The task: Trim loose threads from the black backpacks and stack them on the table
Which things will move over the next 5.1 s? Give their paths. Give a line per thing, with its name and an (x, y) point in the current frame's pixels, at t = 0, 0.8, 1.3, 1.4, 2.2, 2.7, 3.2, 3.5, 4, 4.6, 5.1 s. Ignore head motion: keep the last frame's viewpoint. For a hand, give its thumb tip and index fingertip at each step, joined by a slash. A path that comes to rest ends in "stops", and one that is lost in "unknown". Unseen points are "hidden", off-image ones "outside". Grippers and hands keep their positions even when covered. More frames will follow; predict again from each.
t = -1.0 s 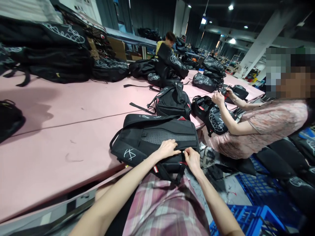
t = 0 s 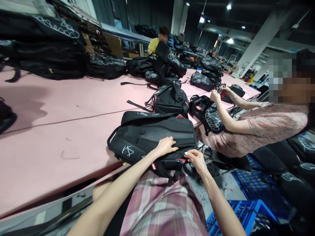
black backpack with white print and red accents: (154, 138) (154, 138) (153, 138) (153, 137) (153, 138) (154, 137) (153, 137) (153, 138) (154, 138) (152, 131) (154, 138)
left hand: (178, 148)/(177, 144) (178, 148)/(177, 143) (178, 149)/(177, 144) (178, 148)/(177, 144) (178, 148)/(177, 144) (178, 147)/(177, 143) (177, 148)/(177, 143) (178, 149)/(177, 144) (177, 149)/(177, 144) (163, 139)/(165, 136) (178, 148)/(177, 147)
right hand: (188, 151)/(188, 153) (183, 150)/(181, 151) (180, 154)/(179, 157) (181, 153)/(180, 155) (189, 157)/(187, 159) (183, 149)/(182, 150) (182, 151)/(181, 152) (202, 157)/(201, 160) (186, 151)/(184, 152) (182, 149)/(179, 151) (185, 151)/(184, 152)

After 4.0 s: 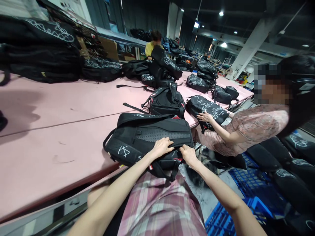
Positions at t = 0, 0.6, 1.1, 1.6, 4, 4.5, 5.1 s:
black backpack with white print and red accents: (150, 140) (148, 132) (150, 139) (150, 139) (136, 119) (133, 119) (133, 119)
small black thread snips: hidden hidden hidden hidden (59, 194) (97, 185) (130, 177)
left hand: (173, 149)/(173, 144) (160, 140)/(161, 137) (175, 148)/(173, 147) (174, 148)/(174, 146) (97, 197)/(104, 192) (97, 197)/(105, 192) (100, 165)/(103, 160)
right hand: (182, 151)/(181, 152) (178, 149)/(176, 151) (181, 150)/(180, 152) (179, 155)/(177, 157) (123, 142)/(121, 140) unknown

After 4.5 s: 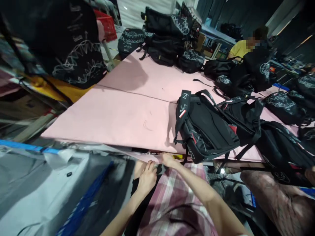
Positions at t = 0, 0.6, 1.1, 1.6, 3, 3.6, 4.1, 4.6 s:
black backpack with white print and red accents: (207, 128) (207, 128) (208, 131) (198, 160) (190, 173) (193, 173) (191, 171) (189, 172)
small black thread snips: (155, 162) (175, 174) (227, 188) (206, 180) (197, 150) (204, 155) (202, 152) (204, 134)
left hand: (153, 174)/(157, 172) (171, 159)/(173, 154) (215, 158)/(220, 152) (191, 211)/(199, 204) (199, 133)/(193, 134) (192, 139)/(193, 141) (198, 137)/(198, 139) (193, 138)/(194, 140)

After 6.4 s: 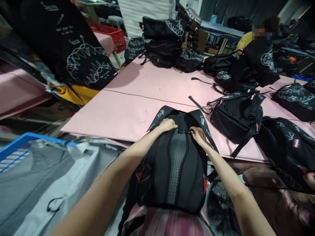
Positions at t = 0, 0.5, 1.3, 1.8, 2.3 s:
small black thread snips: (186, 131) (207, 160) hidden hidden hidden
left hand: (177, 126)/(173, 129) (144, 151)/(144, 137) (147, 119)/(150, 121) (146, 121)/(149, 120) (143, 120)/(145, 121)
right hand: (194, 133)/(189, 130) (207, 162)/(203, 153) (212, 129)/(207, 131) (214, 131)/(206, 135) (214, 133)/(204, 137)

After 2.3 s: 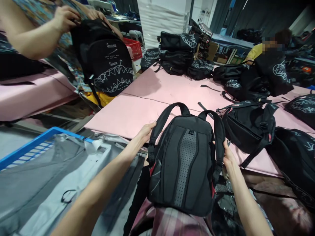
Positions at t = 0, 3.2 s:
left hand: (157, 122)/(158, 123) (176, 210)/(168, 185)
right hand: (223, 139)/(213, 143) (212, 198)/(211, 191)

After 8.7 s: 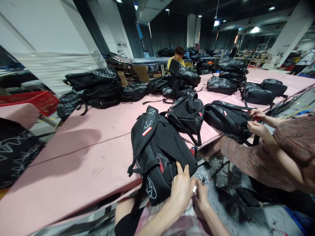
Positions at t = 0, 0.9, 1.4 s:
left hand: (191, 177)/(186, 166) (178, 156)/(175, 159) (174, 154)/(173, 157)
right hand: (201, 174)/(198, 180) (178, 158)/(179, 155) (179, 154)/(181, 152)

